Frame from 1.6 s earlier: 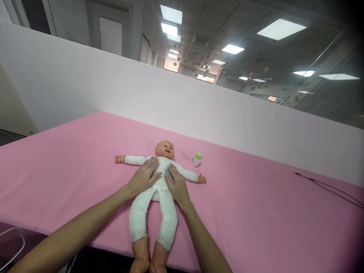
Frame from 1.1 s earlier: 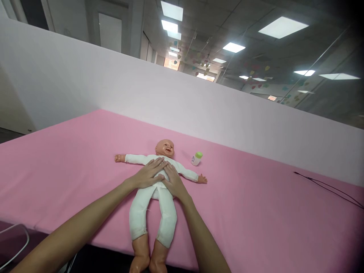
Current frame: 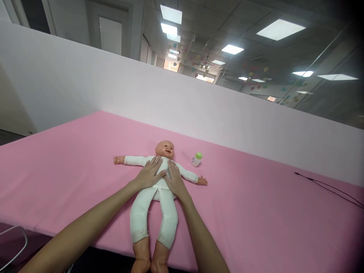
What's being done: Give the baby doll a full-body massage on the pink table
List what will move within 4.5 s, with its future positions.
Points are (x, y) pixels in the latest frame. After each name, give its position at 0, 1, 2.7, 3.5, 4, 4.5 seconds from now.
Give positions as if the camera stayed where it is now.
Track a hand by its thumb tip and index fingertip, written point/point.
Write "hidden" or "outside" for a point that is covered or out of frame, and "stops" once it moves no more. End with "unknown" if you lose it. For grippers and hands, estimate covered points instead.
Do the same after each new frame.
left hand: (166, 171)/(163, 160) (161, 169)/(159, 158) (135, 192)/(139, 191) unknown
right hand: (162, 171)/(167, 160) (165, 171)/(169, 161) (187, 165)/(184, 168) (204, 166)/(202, 173) (184, 166)/(182, 169) (203, 166)/(203, 174)

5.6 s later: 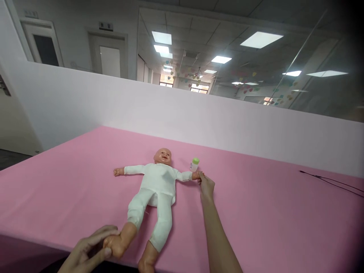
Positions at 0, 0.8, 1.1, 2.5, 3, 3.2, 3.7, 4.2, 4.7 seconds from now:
left hand: (115, 241)/(121, 231) (125, 241)/(129, 231) unknown
right hand: (198, 170)/(198, 177) (198, 172)/(197, 180) (198, 171)/(198, 179) (172, 176)/(171, 180) (197, 175)/(198, 183) (199, 169)/(198, 177) (176, 174)/(174, 180) (202, 173)/(201, 179) (174, 173)/(172, 177)

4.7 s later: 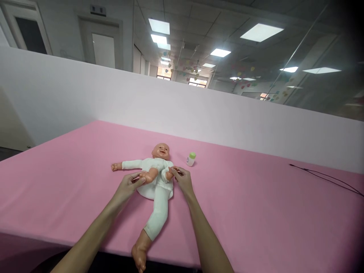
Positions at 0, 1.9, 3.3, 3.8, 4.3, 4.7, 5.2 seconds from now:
left hand: (147, 177)/(150, 176) (127, 157)/(124, 155) (126, 151)/(129, 159) (156, 163)/(154, 167) (132, 150)/(132, 159) (150, 158)/(147, 162) (146, 154)/(142, 164)
right hand: (171, 167)/(168, 171) (185, 238)/(193, 224) (178, 234)/(180, 224) (167, 178)/(166, 176) (185, 226)/(185, 217) (177, 190)/(175, 188) (181, 187)/(179, 184)

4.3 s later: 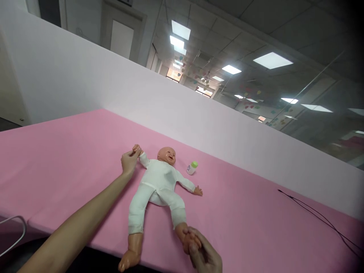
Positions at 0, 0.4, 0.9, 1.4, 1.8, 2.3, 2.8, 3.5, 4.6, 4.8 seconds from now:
left hand: (140, 149)/(138, 157) (157, 161)/(153, 164) (155, 156)/(149, 165) (136, 147)/(134, 155) (163, 170)/(157, 172) (133, 148)/(132, 156) (161, 167)/(157, 169) (140, 149)/(140, 156) (143, 151)/(142, 156) (161, 168)/(159, 169)
right hand: (189, 238)/(186, 228) (185, 200)/(180, 196) (188, 198)/(184, 194) (199, 237)/(195, 228) (175, 188)/(171, 185) (193, 249)/(189, 239) (177, 188)/(174, 186) (189, 233)/(185, 225) (179, 236)/(176, 226) (173, 192)/(171, 188)

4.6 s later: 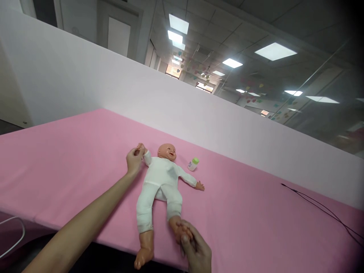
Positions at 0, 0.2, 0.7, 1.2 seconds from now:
left hand: (143, 148)/(143, 153) (162, 165)/(159, 166) (135, 148)/(133, 146) (127, 152)/(125, 154)
right hand: (181, 229)/(177, 221) (174, 188)/(172, 184) (175, 250)/(176, 239) (187, 258)/(179, 238)

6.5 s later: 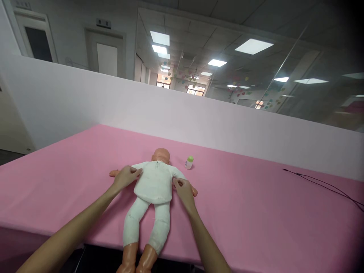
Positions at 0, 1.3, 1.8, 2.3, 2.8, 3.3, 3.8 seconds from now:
right hand: (171, 178)/(170, 186) (193, 162)/(191, 156) (178, 160)/(183, 150) (130, 184)/(143, 157) (133, 181)/(140, 161) (162, 169)/(161, 166) (163, 172)/(160, 174)

